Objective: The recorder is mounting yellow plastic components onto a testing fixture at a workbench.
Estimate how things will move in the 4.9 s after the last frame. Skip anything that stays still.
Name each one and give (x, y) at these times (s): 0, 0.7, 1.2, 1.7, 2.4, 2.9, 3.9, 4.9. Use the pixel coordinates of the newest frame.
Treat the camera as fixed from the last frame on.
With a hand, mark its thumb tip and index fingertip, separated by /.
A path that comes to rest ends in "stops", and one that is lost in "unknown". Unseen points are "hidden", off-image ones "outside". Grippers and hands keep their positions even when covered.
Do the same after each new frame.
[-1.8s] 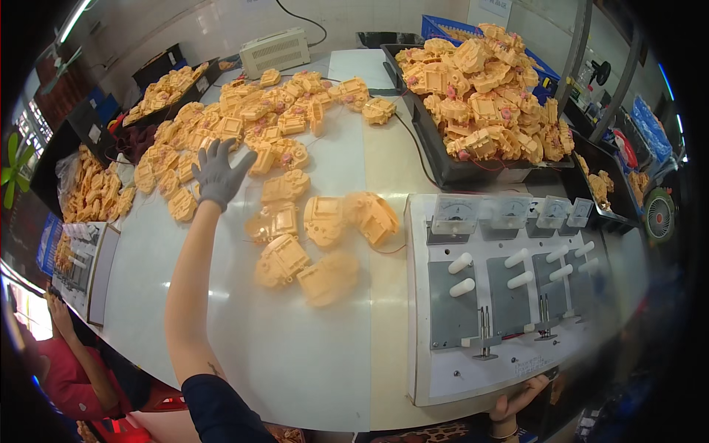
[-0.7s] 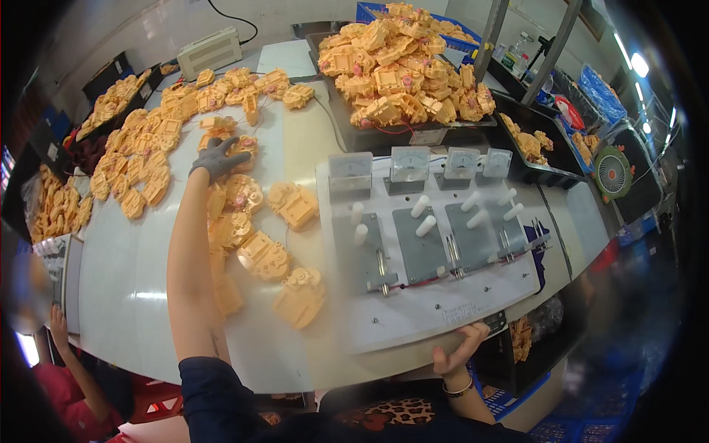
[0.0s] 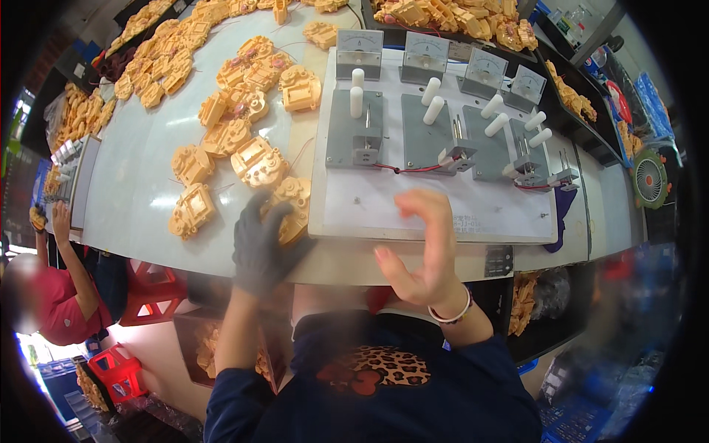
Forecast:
yellow plastic component: (290, 208) (265, 158) (352, 41) (365, 95) stops
yellow plastic component: (258, 162) (258, 162) (258, 162) (258, 162) (227, 151) (296, 122) (438, 110) (438, 110)
yellow plastic component: (226, 136) (226, 136) (226, 136) (226, 136) (226, 136) (226, 136) (226, 136) (261, 140)
left hand: (305, 244)/(284, 208) (272, 166)/(255, 108) (358, 57)/(354, 16) (294, 82)/(301, 66) (206, 150)/(232, 144) (236, 106)/(292, 91) (269, 69)/(269, 50) (224, 134)/(249, 111)
right hand: (383, 246)/(400, 202) (357, 221)/(362, 170) (350, 226)/(356, 172) (381, 228)/(410, 163) (437, 194)/(458, 155) (437, 214)/(451, 178) (488, 242)/(510, 204) (506, 197)/(527, 164)

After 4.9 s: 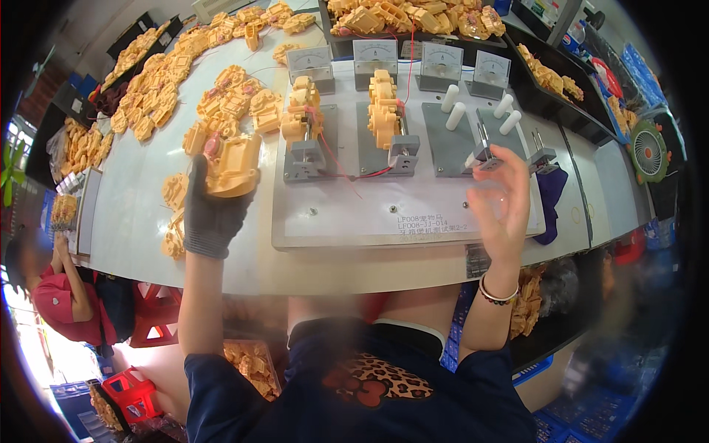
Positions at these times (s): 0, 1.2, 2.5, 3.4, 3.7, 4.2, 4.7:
yellow plastic component: (233, 164) (455, 75) (460, 116) stops
yellow plastic component: (175, 235) hidden (191, 208) (523, 101) (511, 98) (515, 122) (515, 122)
left hand: (196, 162)/(219, 138) (478, 63)/(457, 56) (197, 230)/(188, 206) (515, 80)/(513, 57) (516, 93)/(511, 91) (537, 99)/(537, 79) (315, 214)/(306, 214)
right hand: (473, 190)/(493, 151) (471, 204)/(484, 174) (535, 181)/(552, 162) (524, 201)/(541, 178) (521, 201)/(540, 178) (525, 199)/(543, 178) (514, 206)/(521, 210)

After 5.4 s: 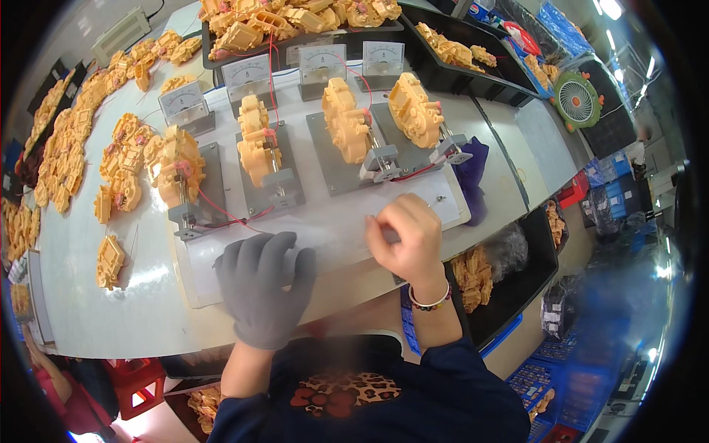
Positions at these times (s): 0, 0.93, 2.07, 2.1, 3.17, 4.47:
left hand: (291, 252)/(287, 250) (283, 266)/(274, 258) (271, 216)/(233, 159) (270, 216)/(232, 159) (292, 233)/(245, 169) (213, 273)/(215, 247)
right hand: (368, 218)/(376, 214) (371, 226)/(378, 215) (379, 218)/(389, 204) stops

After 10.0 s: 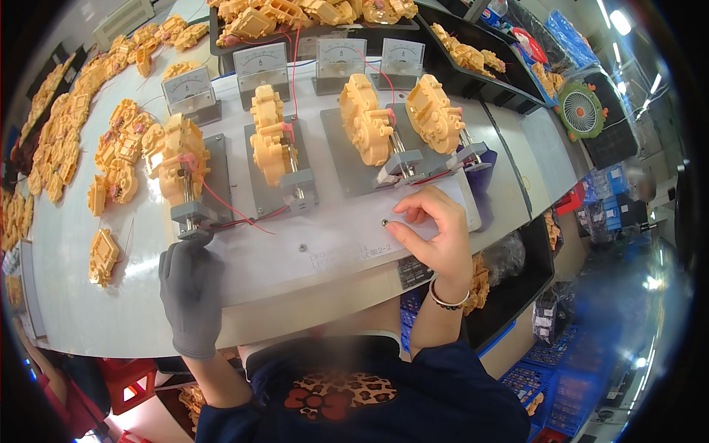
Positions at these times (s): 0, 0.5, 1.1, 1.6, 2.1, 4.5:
left hand: (211, 268)/(206, 244) (293, 243)/(285, 238) (223, 261)/(217, 252) stops
right hand: (393, 227)/(401, 210) (449, 204)/(460, 200) (434, 205)/(447, 202) (394, 220)/(396, 212) (393, 222)/(396, 215) unknown

